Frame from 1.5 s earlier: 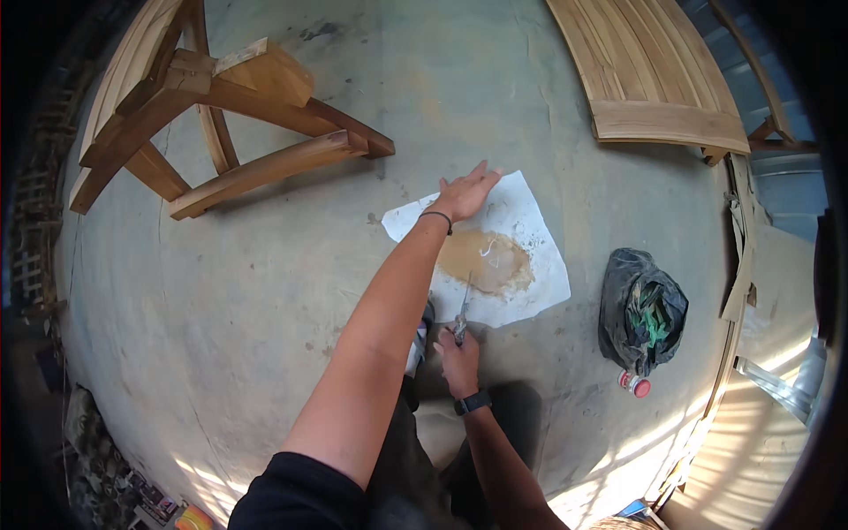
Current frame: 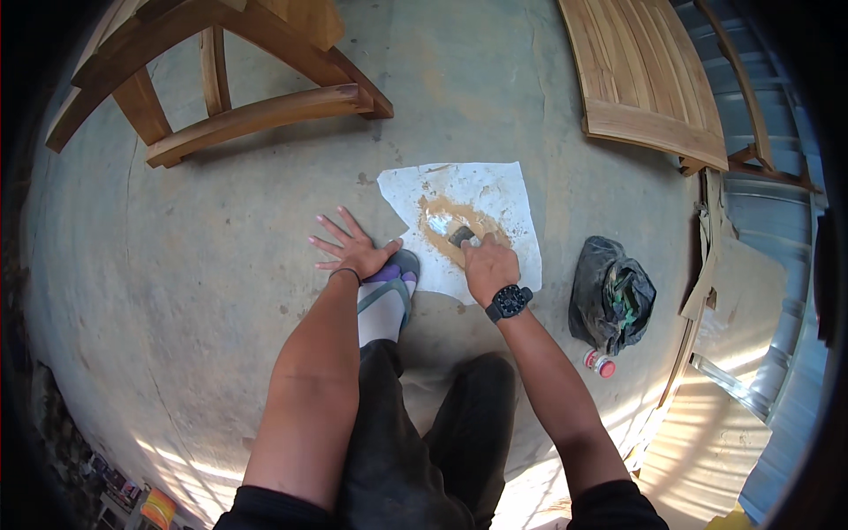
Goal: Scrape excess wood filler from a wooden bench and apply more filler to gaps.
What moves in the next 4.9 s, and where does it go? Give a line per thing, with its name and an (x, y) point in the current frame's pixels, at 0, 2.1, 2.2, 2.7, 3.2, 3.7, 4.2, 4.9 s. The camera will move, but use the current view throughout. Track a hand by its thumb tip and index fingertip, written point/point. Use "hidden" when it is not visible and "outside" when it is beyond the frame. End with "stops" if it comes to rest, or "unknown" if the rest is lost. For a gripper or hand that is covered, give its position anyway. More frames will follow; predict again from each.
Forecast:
metal putty knife: (470, 245) (471, 249) (478, 238) (506, 291) (460, 232) (474, 240) (470, 254) (471, 240)
right hand: (468, 249)/(467, 241) (471, 276)/(471, 250) (476, 268)/(477, 242) (503, 289)/(495, 282) (461, 227)/(456, 219) (470, 262)/(477, 239) (467, 279)/(469, 252) (472, 271)/(473, 240)

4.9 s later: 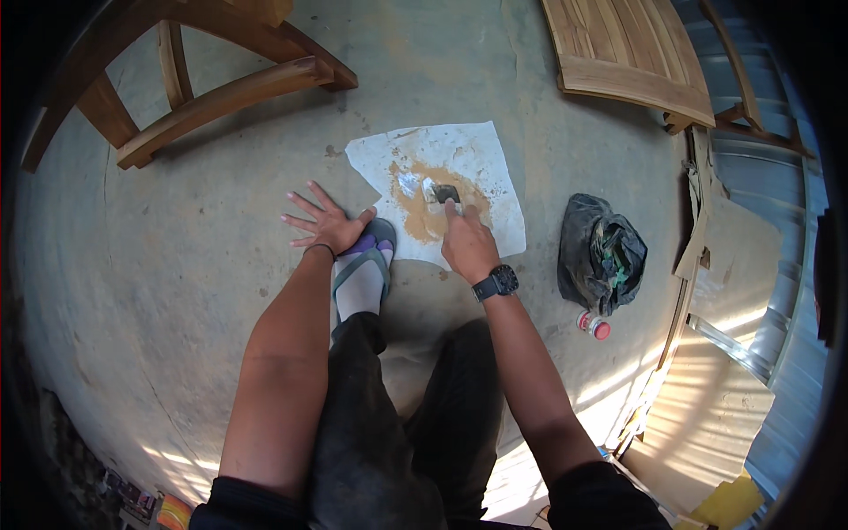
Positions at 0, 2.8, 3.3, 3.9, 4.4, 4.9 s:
metal putty knife: (452, 204) (443, 205) (441, 198) (452, 218) (429, 182) (462, 217)
right hand: (455, 236)/(454, 205) (446, 231)/(442, 206) (447, 223)/(442, 198) (449, 247)/(450, 222) (434, 188)/(431, 187) (473, 232)/(461, 220)

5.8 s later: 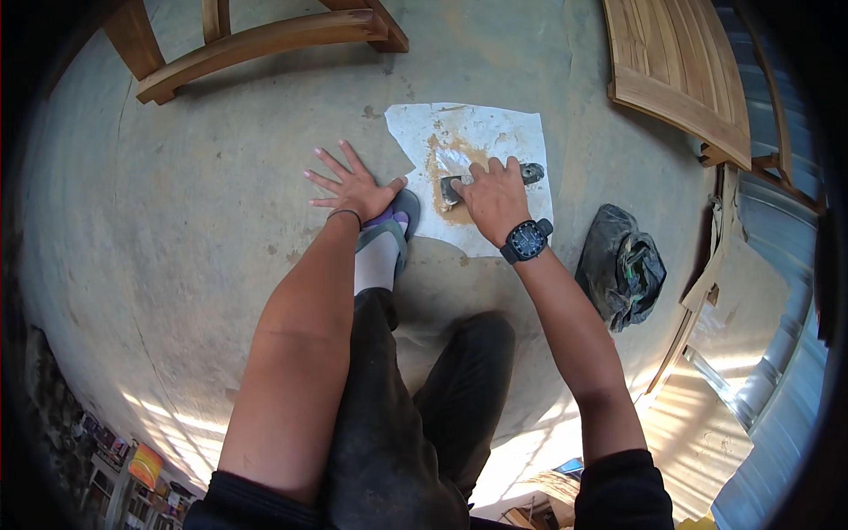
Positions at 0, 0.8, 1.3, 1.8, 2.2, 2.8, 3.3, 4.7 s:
metal putty knife: (480, 183) (481, 195) (491, 180) (488, 174) (475, 219) (471, 209) (490, 183) (480, 191)
right hand: (468, 192)/(461, 187) (489, 221)/(481, 193) (494, 206)/(489, 189) (487, 201)/(482, 178) (479, 234)/(479, 206) (475, 219)/(472, 210) (495, 197)/(491, 193) (474, 198)/(477, 177)

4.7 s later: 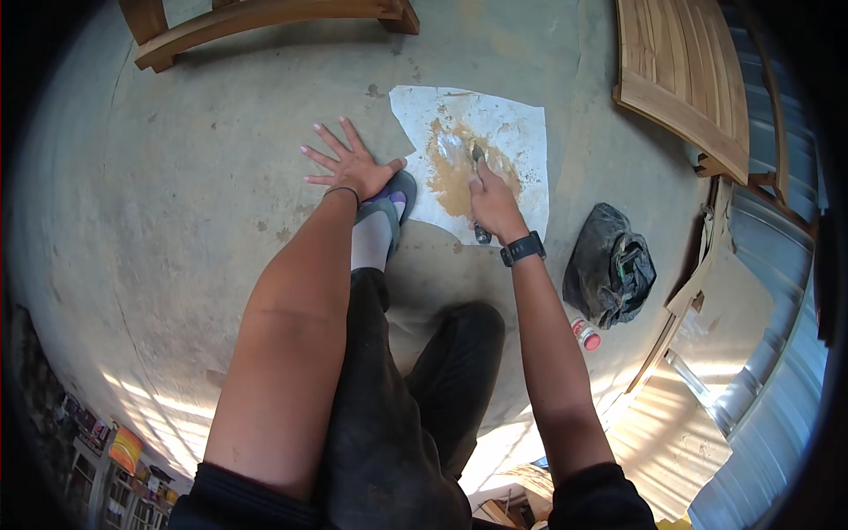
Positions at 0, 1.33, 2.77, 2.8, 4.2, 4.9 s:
metal putty knife: (478, 179) (486, 185) (488, 206) (488, 208) (480, 212) (499, 218)
right hand: (472, 185)/(476, 165) (487, 206)/(484, 187) (496, 219)/(491, 216) (497, 222)/(491, 219) (480, 195)/(475, 194) (483, 219)/(489, 222)

